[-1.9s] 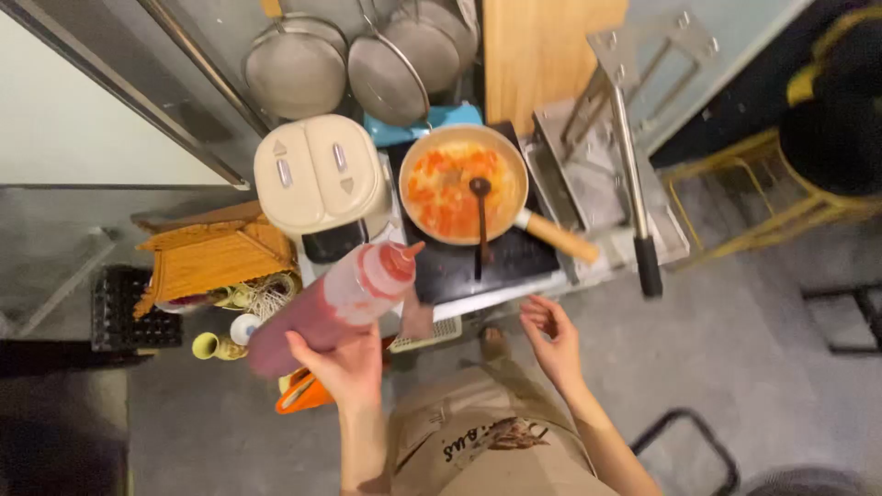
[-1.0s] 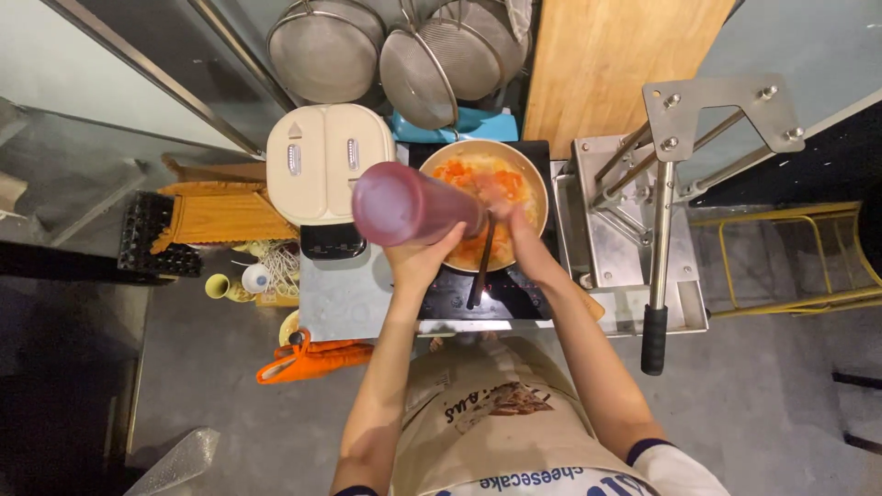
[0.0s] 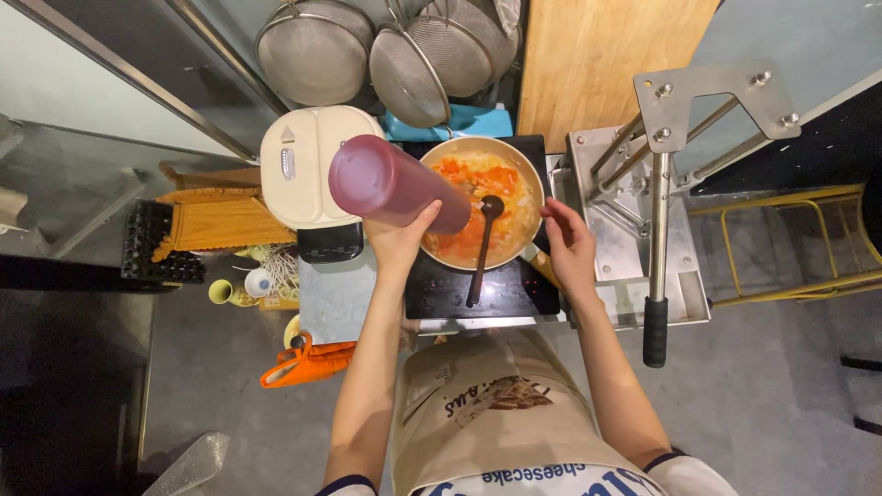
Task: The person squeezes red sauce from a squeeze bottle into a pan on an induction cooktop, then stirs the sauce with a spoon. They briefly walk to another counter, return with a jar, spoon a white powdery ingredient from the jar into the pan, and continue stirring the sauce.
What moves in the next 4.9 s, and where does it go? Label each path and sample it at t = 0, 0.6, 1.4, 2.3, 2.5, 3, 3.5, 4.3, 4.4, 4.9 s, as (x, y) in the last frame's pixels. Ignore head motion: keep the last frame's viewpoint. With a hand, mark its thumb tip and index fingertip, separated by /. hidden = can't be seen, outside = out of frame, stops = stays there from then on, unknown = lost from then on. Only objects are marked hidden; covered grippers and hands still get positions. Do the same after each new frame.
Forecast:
red sauce squeeze bottle: (397, 189) (406, 194) (384, 210) (380, 218) (388, 215) (367, 264) (341, 285) stops
dark wooden spoon: (484, 247) (484, 247) (484, 247) (484, 247) (484, 247) (484, 247) (485, 249) (486, 270) (490, 258) (463, 241)
left hand: (437, 203)/(405, 184) (443, 212)/(414, 194) (414, 214)/(388, 201) (412, 220)/(382, 206) (418, 218)/(386, 204) (335, 265)/(352, 252) (337, 291)/(372, 272) (480, 308)/(486, 281) (488, 282)/(497, 267) (465, 263)/(466, 253)
right hand: (549, 220)/(548, 201) (550, 228)/(549, 212) (550, 237)/(547, 222) (546, 241)/(544, 225) (547, 242)/(546, 226) (541, 247)/(539, 235) (494, 273)/(477, 289) (499, 302)/(498, 324) (510, 291)/(511, 331) (559, 284)/(567, 259)

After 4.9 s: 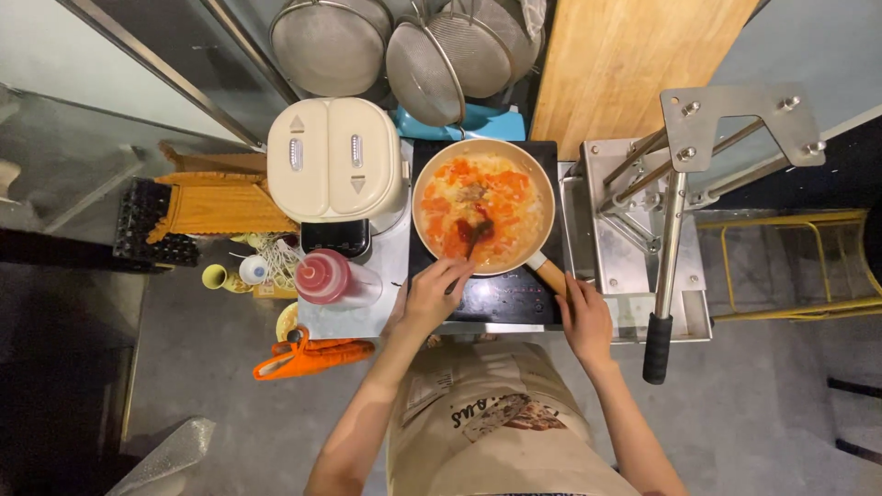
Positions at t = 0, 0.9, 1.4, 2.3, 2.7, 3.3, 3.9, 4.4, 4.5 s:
dark wooden spoon: (469, 254) (481, 194) (458, 232) (434, 207) (485, 225) (491, 261) (500, 267) (483, 229) (474, 239)
left hand: (467, 273)/(468, 263) (478, 219)/(483, 210) (451, 250)/(454, 245) (436, 227)/(438, 220) (476, 238)/(476, 233) (475, 287)/(480, 282) (486, 291)/(488, 284) (475, 255)/(483, 245) (464, 265)/(471, 255)

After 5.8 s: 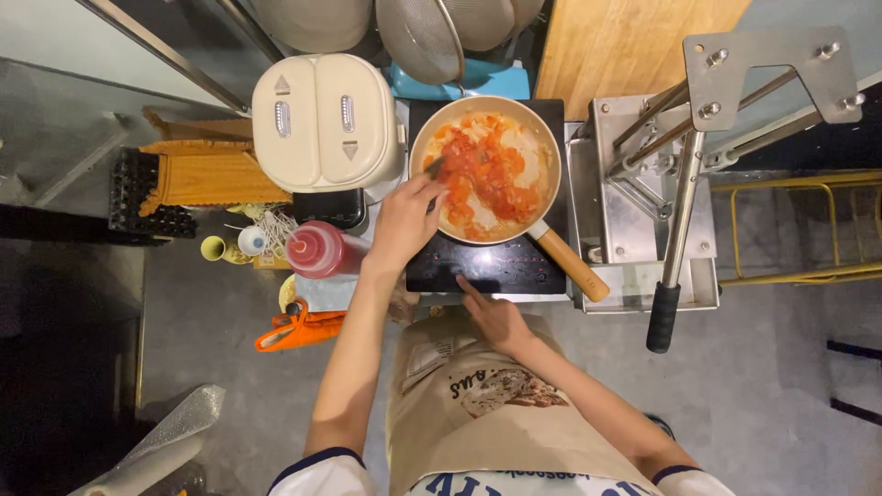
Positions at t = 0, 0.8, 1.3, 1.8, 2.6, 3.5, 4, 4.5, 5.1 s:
dark wooden spoon: (431, 176) (440, 189) (479, 191) (462, 193) (481, 194) (520, 178) (478, 225) (461, 169) (480, 134)
left hand: (443, 196)/(444, 188) (444, 206)/(445, 199) (471, 204)/(473, 193) (451, 204)/(451, 195) (465, 222)/(470, 217) (508, 219)/(518, 213) (477, 229)/(480, 222) (432, 200)/(430, 192) (442, 156)/(441, 157)
right hand: (481, 317)/(477, 305) (467, 310)/(465, 296) (472, 309)/(471, 299) (465, 308)/(465, 301) (559, 280)/(571, 263) (562, 278)/(574, 249) stops

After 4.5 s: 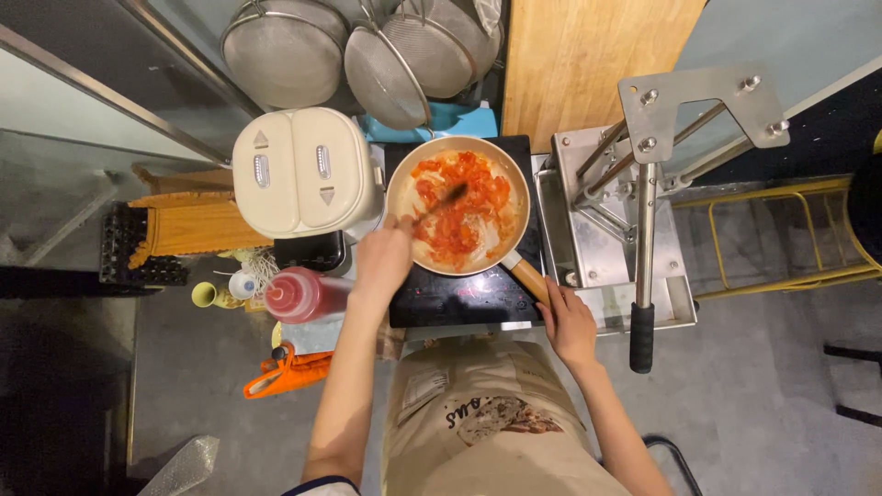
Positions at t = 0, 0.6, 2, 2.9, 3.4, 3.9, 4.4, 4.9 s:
dark wooden spoon: (434, 208) (453, 174) (427, 271) (475, 232) (450, 193) (471, 239) (473, 261) (435, 270)
left hand: (407, 240)/(406, 232) (417, 196)/(416, 197) (408, 281)/(400, 283) (456, 261)/(455, 258) (437, 226)/(434, 225) (449, 264)/(454, 255) (444, 278)/(447, 275) (402, 278)/(406, 271)

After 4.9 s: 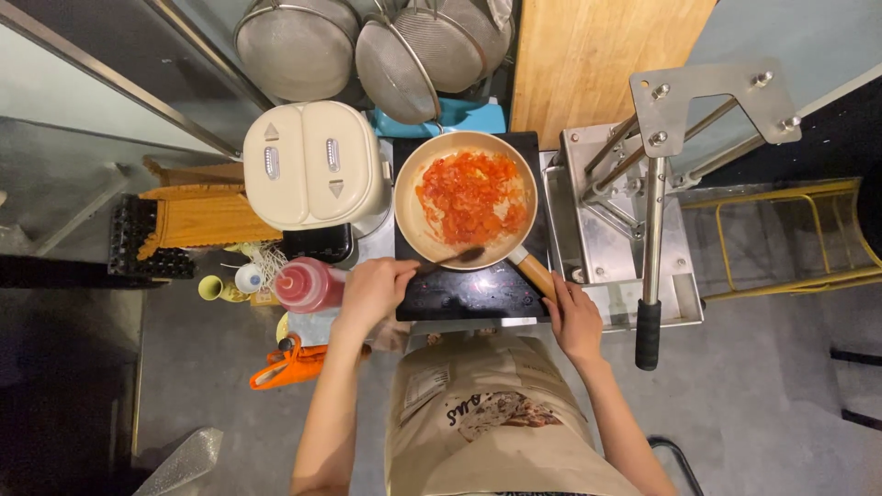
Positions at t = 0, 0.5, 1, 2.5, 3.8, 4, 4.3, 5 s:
dark wooden spoon: (442, 262) (487, 232) (445, 193) (439, 220) (464, 196) (468, 164) (509, 223) (447, 209)
left hand: (410, 269)/(414, 262) (465, 250)/(464, 255) (435, 220)/(431, 217) (417, 239)/(419, 238) (440, 215)/(449, 195) (452, 187)/(455, 182) (488, 241)/(490, 239) (424, 236)/(424, 227)

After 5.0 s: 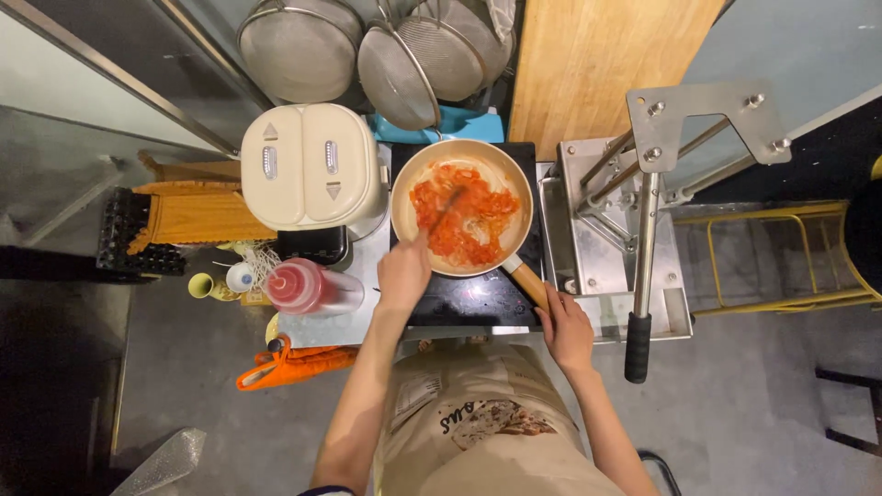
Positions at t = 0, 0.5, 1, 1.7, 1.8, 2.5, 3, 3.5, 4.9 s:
dark wooden spoon: (441, 216) (414, 204) (472, 202) (428, 219) (438, 225) (467, 237) (448, 213) (469, 262) (501, 223)
left hand: (417, 242)/(418, 233) (402, 233)/(400, 223) (447, 222)/(449, 215) (410, 255)/(415, 231) (416, 254)/(422, 236) (454, 246)/(448, 255) (435, 247)/(432, 232) (447, 299)/(452, 267) (474, 250)/(474, 240)

